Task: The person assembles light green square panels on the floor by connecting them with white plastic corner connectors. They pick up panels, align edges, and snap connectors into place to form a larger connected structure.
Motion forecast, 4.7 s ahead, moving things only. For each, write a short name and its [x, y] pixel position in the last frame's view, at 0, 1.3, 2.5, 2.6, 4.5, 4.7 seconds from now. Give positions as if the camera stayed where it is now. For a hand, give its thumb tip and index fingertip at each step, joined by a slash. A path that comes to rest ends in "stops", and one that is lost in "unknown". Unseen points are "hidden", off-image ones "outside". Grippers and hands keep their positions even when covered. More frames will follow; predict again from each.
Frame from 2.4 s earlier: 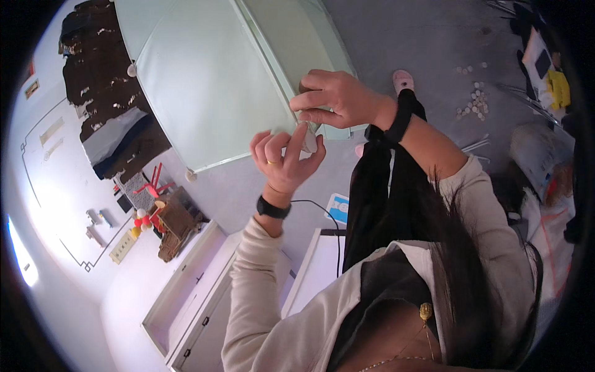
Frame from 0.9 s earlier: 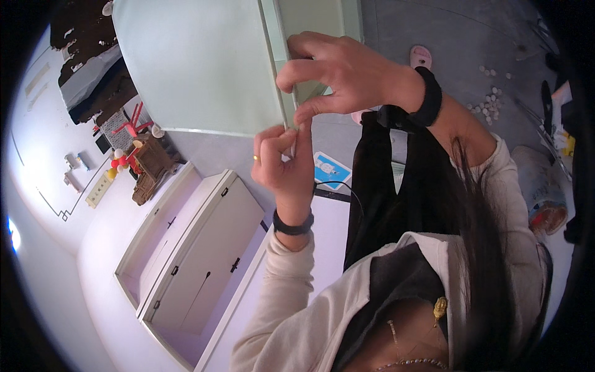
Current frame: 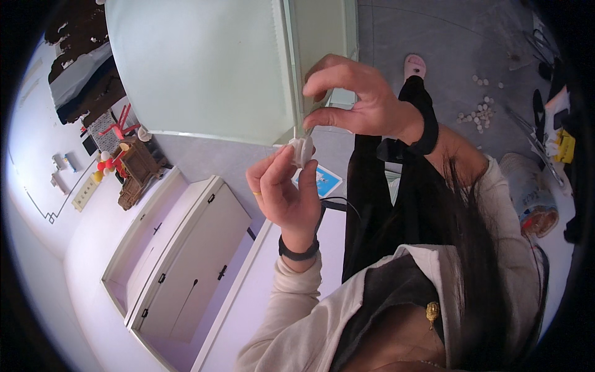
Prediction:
light green cube shelf assembly: [228, 65] outside [201, 3] [203, 5] [197, 26] outside
white round corner connector: [301, 151] hidden hidden hidden [327, 171] [330, 161]
left hand: [313, 162]/[293, 148] [308, 120]/[298, 111] [337, 131]/[309, 123] [338, 129]/[309, 122] [316, 131]/[291, 144] [319, 130]/[288, 120]

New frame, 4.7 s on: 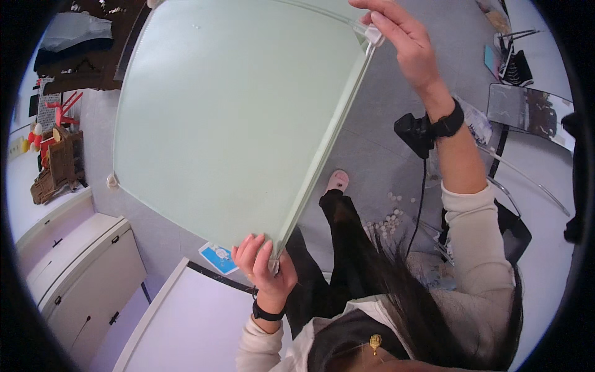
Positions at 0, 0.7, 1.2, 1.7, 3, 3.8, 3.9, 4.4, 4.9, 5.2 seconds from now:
light green cube shelf assembly: [246, 107] [248, 114] [254, 127] [209, 137] [298, 29] [311, 40] [309, 48] [293, 34] [313, 21] [315, 28]
white round corner connector: [274, 265] [278, 267] [289, 268] [473, 241] stops
left hand: [279, 248]/[269, 243] [293, 280]/[266, 241] [288, 271]/[268, 238] [152, 260]/[144, 233] [137, 125]/[146, 130] [160, 138]/[171, 143] [166, 137]/[178, 142] [162, 127]/[168, 125] outside outside
right hand: [374, 19]/[357, 8] [350, 4]/[316, 0] outside [460, 65]/[428, 50] [308, 205]/[312, 200] [372, 196]/[374, 188] [390, 189]/[389, 181] [376, 183]/[382, 177] [393, 198]/[395, 184] [387, 197]/[387, 189]

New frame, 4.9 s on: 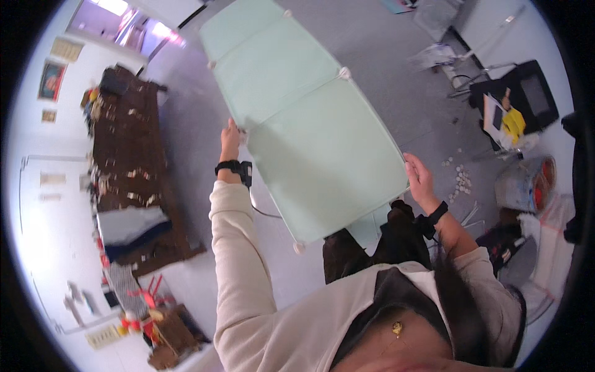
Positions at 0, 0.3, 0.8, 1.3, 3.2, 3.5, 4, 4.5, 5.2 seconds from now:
light green cube shelf assembly: [297, 116] [302, 119] [291, 124] [289, 133] [289, 133] [289, 133] [289, 133] [400, 172] [402, 175]
white round corner connector: hidden hidden hidden hidden hidden hidden [446, 209] [449, 204] [434, 197]
left hand: [236, 122]/[241, 132] [241, 120]/[246, 127] [238, 118]/[243, 124] [262, 214]/[275, 217] [376, 324]/[365, 321] [427, 214]/[425, 208] [433, 191]/[436, 185] stops
right hand: [409, 162]/[407, 156] [408, 164]/[407, 162] [407, 163]/[407, 162] [417, 266]/[415, 267] [543, 261]/[543, 258] [473, 220]/[472, 220] [443, 208]/[448, 206] [447, 202]/[451, 202] [432, 199]/[435, 194]

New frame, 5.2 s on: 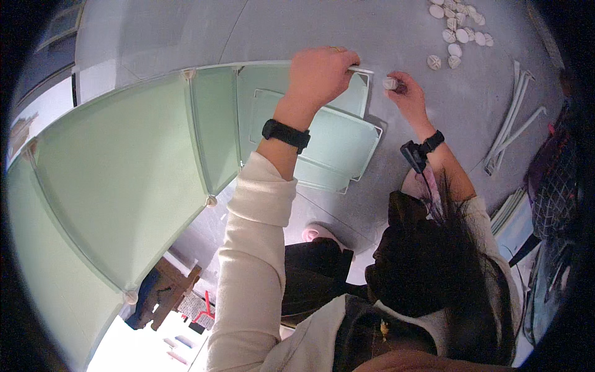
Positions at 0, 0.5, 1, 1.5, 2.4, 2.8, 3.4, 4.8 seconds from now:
light green cube shelf assembly: [139, 177] [161, 157] [174, 160] [200, 161] [200, 161] [200, 161] [200, 161] [138, 162]
white round corner connector: [390, 84] [378, 74] [381, 70] [382, 70] [383, 72] [384, 69] [381, 71] [368, 80]
left hand: [347, 70]/[352, 63] [347, 65]/[352, 56] [351, 63]/[359, 49] [366, 99]/[361, 86] [377, 84]/[372, 77] [376, 85]/[371, 77] [373, 82]/[371, 74] [352, 85]/[357, 78]
right hand: [386, 91]/[389, 76] [375, 80]/[379, 70] [379, 79]/[379, 65] [383, 79]/[382, 66] [391, 76]/[383, 64] [388, 76]/[384, 63] [388, 78]/[383, 70] [373, 82]/[368, 73]

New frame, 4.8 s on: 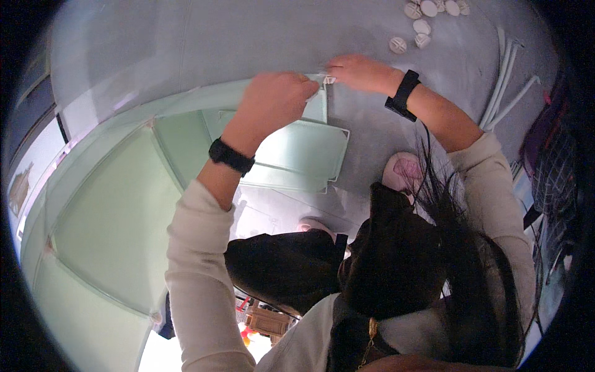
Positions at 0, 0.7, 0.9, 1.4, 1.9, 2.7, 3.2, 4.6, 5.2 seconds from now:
light green cube shelf assembly: [139, 205] [162, 198] [168, 191] [187, 182] [184, 180] [179, 193] [181, 192] [158, 195] [163, 199]
white round corner connector: [329, 80] [333, 73] [332, 74] [333, 75] [333, 72] [346, 101] [346, 102] [343, 102] [330, 99]
left hand: [306, 98]/[311, 88] [252, 176]/[257, 173] [257, 183]/[264, 175] [258, 182]/[268, 176] [259, 180]/[267, 174] [262, 191]/[269, 183] [262, 192]/[267, 188] [262, 128]/[277, 114] [255, 126]/[272, 110]
right hand: [334, 80]/[328, 73] [327, 49]/[314, 55] [316, 51]/[307, 62] [317, 46]/[310, 55] [312, 39]/[303, 50] [335, 78]/[319, 96] [337, 76]/[329, 99] [357, 77]/[342, 74] [331, 69]/[315, 64]

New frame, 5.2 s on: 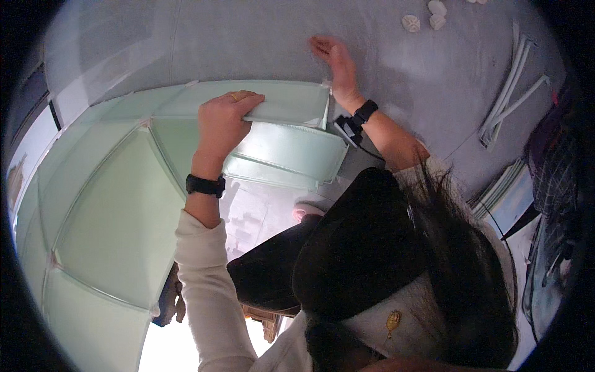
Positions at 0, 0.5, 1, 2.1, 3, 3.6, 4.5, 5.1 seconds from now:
light green cube shelf assembly: [144, 195] [146, 212] [161, 212] stops
narrow light green panel: [288, 152] [288, 152] [282, 140] [354, 188] [353, 165] [339, 169] [337, 156] [341, 140]
left hand: [243, 114]/[262, 97] [241, 108]/[256, 83] [264, 160]/[261, 160] [327, 191]/[341, 192] [334, 176]/[345, 177] [321, 188]/[334, 184] [328, 183]/[336, 188] [319, 185]/[328, 189]
right hand: [331, 52]/[313, 47] [354, 81]/[353, 80] [339, 140]/[341, 133] [374, 160]/[373, 155] [350, 136]/[354, 133] [340, 112]/[343, 108] [332, 112]/[331, 103] [406, 67]/[409, 60]

